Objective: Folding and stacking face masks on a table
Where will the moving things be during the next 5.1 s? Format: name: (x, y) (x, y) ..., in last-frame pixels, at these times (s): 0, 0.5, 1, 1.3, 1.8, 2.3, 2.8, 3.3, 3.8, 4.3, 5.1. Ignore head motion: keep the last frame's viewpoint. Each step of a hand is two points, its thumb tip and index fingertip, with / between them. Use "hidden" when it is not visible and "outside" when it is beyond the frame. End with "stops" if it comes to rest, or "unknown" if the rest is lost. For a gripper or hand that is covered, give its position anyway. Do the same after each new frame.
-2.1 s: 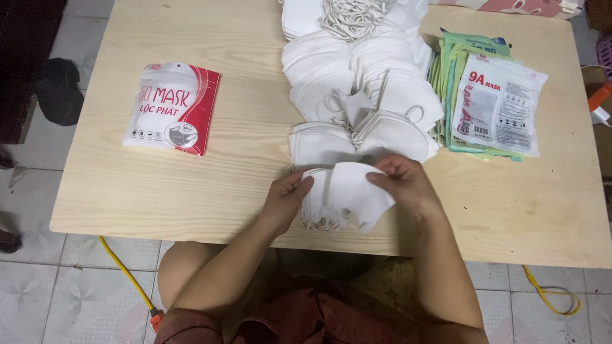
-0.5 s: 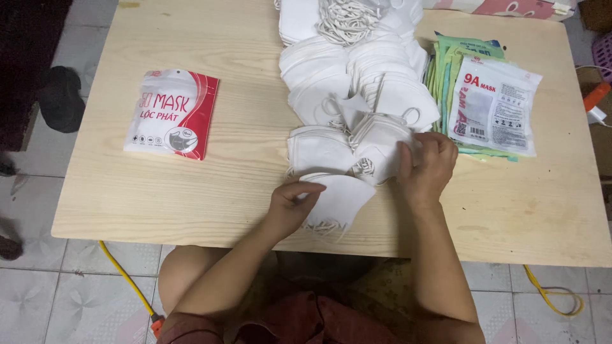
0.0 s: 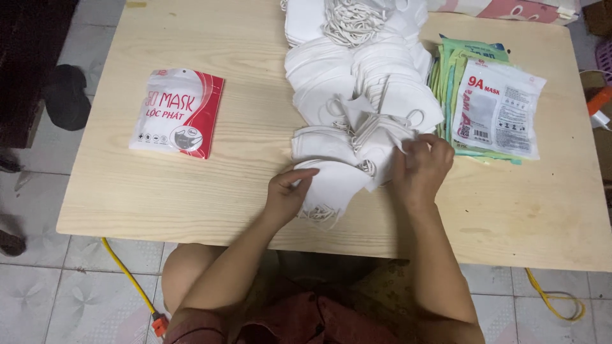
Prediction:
stack of white face masks: (331, 188) (324, 191) (333, 190) (335, 191) (336, 190) (330, 191) (336, 200) (338, 194) (337, 193) (336, 193) (329, 195)
white face mask: (384, 148) (340, 198) hidden hidden hidden hidden hidden hidden hidden hidden hidden
white face mask: hidden (391, 146) (381, 146) (383, 147) (398, 147) (347, 194) hidden hidden hidden hidden hidden
white face mask: hidden hidden hidden hidden hidden (393, 147) (393, 147) (383, 149) (384, 149) (388, 144) (344, 200)
right hand: (401, 146)/(408, 149) (346, 187)/(353, 172) (389, 146)/(399, 138) (396, 151)/(406, 140) (428, 143)/(427, 139) (361, 176)/(360, 168) (347, 181)/(347, 174) (398, 151)/(410, 146) (401, 148)/(410, 144) (396, 153)/(399, 150) (355, 182)/(356, 174)

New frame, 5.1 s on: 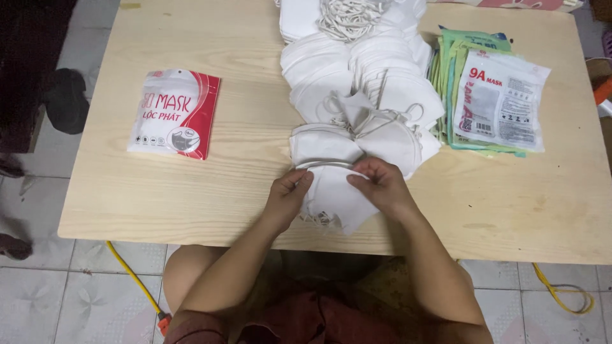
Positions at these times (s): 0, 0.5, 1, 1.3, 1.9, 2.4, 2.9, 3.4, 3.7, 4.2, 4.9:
stack of white face masks: (327, 193) (332, 200) (337, 193) (338, 192) (327, 191) (328, 196) (336, 203) (336, 203) (328, 197) (326, 198) (333, 197)
white face mask: (390, 143) (390, 143) (385, 148) (383, 149) (392, 188) (343, 200) hidden hidden hidden hidden hidden
left hand: (308, 173)/(315, 170) (313, 178)/(320, 175) (316, 181)/(321, 178) (316, 183)/(322, 173) (303, 174)/(312, 169) (314, 178)/(322, 173) (315, 178)/(328, 179) (309, 178)/(320, 180) (301, 173)/(311, 173) (310, 180)/(306, 165) (311, 184)/(322, 177)
right hand: (353, 179)/(354, 171) (340, 185)/(342, 177) (394, 146)/(415, 128) (393, 144)/(403, 143) (426, 167)/(442, 157) (351, 180)/(355, 171) (345, 183)/(348, 176) (354, 179)/(350, 171) (339, 181)/(337, 174) (330, 185)/(330, 168) (395, 147)/(404, 144)

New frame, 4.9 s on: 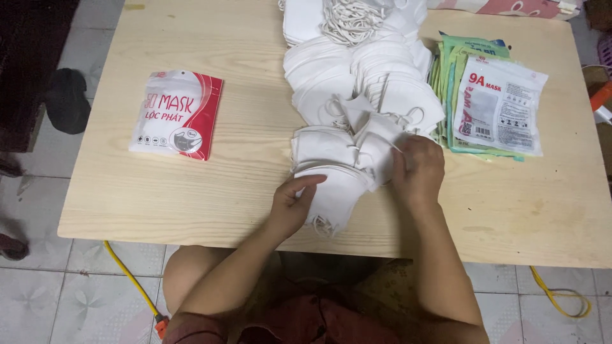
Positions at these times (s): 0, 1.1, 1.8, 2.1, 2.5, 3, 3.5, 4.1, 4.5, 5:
stack of white face masks: (335, 198) (336, 203) (323, 199) (330, 199) (333, 200) (331, 200) (340, 197) (342, 203) (340, 202) (335, 212)
white face mask: (382, 148) (381, 146) (361, 192) (340, 198) (337, 200) (350, 197) hidden hidden hidden hidden
white face mask: hidden hidden hidden (383, 147) (383, 147) (383, 147) (378, 147) (378, 147) (387, 145) (343, 196)
left hand: (313, 184)/(323, 178) (317, 183)/(321, 177) (308, 177)/(321, 177) (302, 172)/(320, 176) (311, 173)/(323, 181) (303, 170)/(322, 180) (316, 182)/(319, 172) (320, 188)/(331, 184) (319, 189)/(329, 184) (326, 189)/(336, 185)
right hand: (396, 148)/(405, 145) (388, 151)/(407, 132) (383, 175)/(391, 163) (356, 181)/(359, 171) (354, 186)/(356, 180) (369, 177)/(374, 170) (381, 157)/(390, 136) (385, 157)/(389, 135) (409, 152)/(415, 154) (346, 190)/(352, 160)

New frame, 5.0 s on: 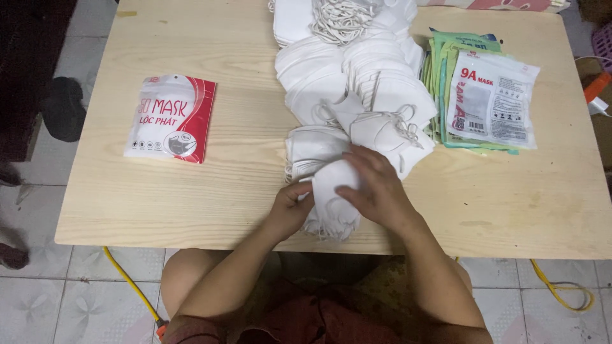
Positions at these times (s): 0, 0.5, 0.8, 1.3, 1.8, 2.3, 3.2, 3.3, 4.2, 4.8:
white face mask: (336, 193) (353, 216) (338, 205) (343, 210) hidden hidden hidden hidden hidden hidden
white face mask: (378, 134) (378, 134) (378, 134) (378, 134) (373, 131) (380, 145) (328, 201) (328, 202) hidden hidden
white face mask: hidden hidden hidden hidden hidden hidden hidden hidden (373, 191) (369, 226)
left hand: (320, 188)/(330, 183) (297, 174)/(325, 180) (311, 182)/(327, 188) (309, 178)/(317, 190) (312, 183)/(315, 179) (314, 187)/(313, 167) (319, 179)/(324, 168) (319, 179)/(323, 168) (314, 179)/(322, 176) (323, 184)/(329, 177)
right hand: (339, 188)/(343, 157) (356, 206)/(355, 190) (335, 190)/(339, 177) (344, 197)/(346, 189) (361, 149)/(360, 133) (393, 136)/(396, 130) (334, 193)/(331, 168) (336, 193)/(336, 175) (388, 175)/(394, 169) (338, 184)/(337, 181)

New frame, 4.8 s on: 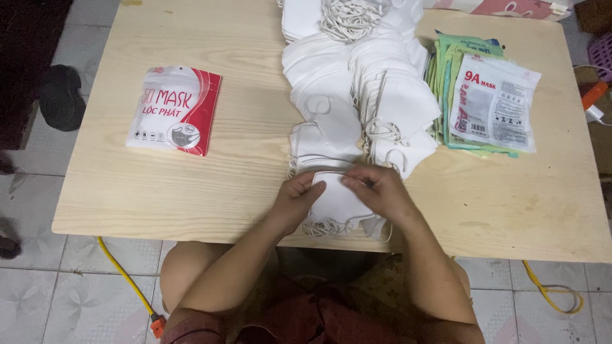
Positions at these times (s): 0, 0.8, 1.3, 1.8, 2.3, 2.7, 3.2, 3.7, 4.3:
white face mask: (373, 225) (382, 223) (399, 173) (358, 201) (354, 202) hidden hidden hidden hidden
white face mask: (337, 119) (337, 119) (337, 119) (337, 119) (337, 119) (337, 119) (334, 128) (369, 153) (342, 197)
left hand: (327, 181)/(334, 175) (315, 175)/(319, 169) (312, 177)/(317, 171) (314, 175)/(318, 168) (312, 172)/(318, 167) (312, 171)/(324, 168) (318, 178)/(325, 170) stops
right hand: (343, 182)/(342, 178) (384, 203)/(395, 188) (413, 170)/(419, 162) (357, 195)/(357, 192) (365, 188)/(367, 178) (341, 175)/(342, 167) (346, 147)/(340, 134) (392, 137)/(388, 130) (340, 172)/(337, 169)

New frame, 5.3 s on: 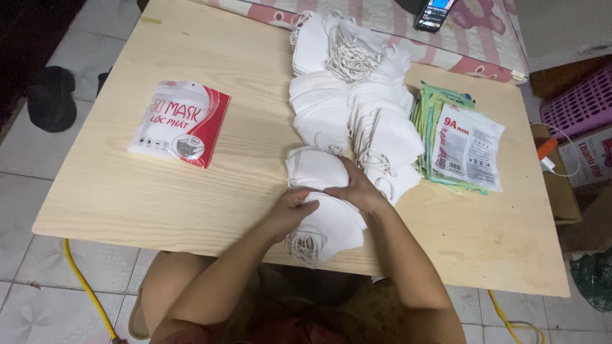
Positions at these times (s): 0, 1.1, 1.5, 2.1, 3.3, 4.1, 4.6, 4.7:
stack of white face masks: (328, 225) (280, 164) (314, 184) (321, 198) (307, 203) (320, 214) stops
small pile of white face masks: (318, 169) (333, 193) (353, 168) stops
left hand: (318, 202)/(323, 192) (254, 155)/(239, 133) (295, 180)/(294, 162) (305, 184)/(309, 177) (285, 187)/(290, 185) (301, 190)/(308, 196) (310, 200)/(314, 201) (307, 198)/(312, 200)
right hand: (322, 190)/(332, 155) (357, 175)/(357, 165) (335, 186)/(340, 176) (335, 190)/(338, 186) (361, 180)/(365, 175) (343, 204)/(346, 188) (334, 209)/(338, 193) (348, 190)/(352, 182)

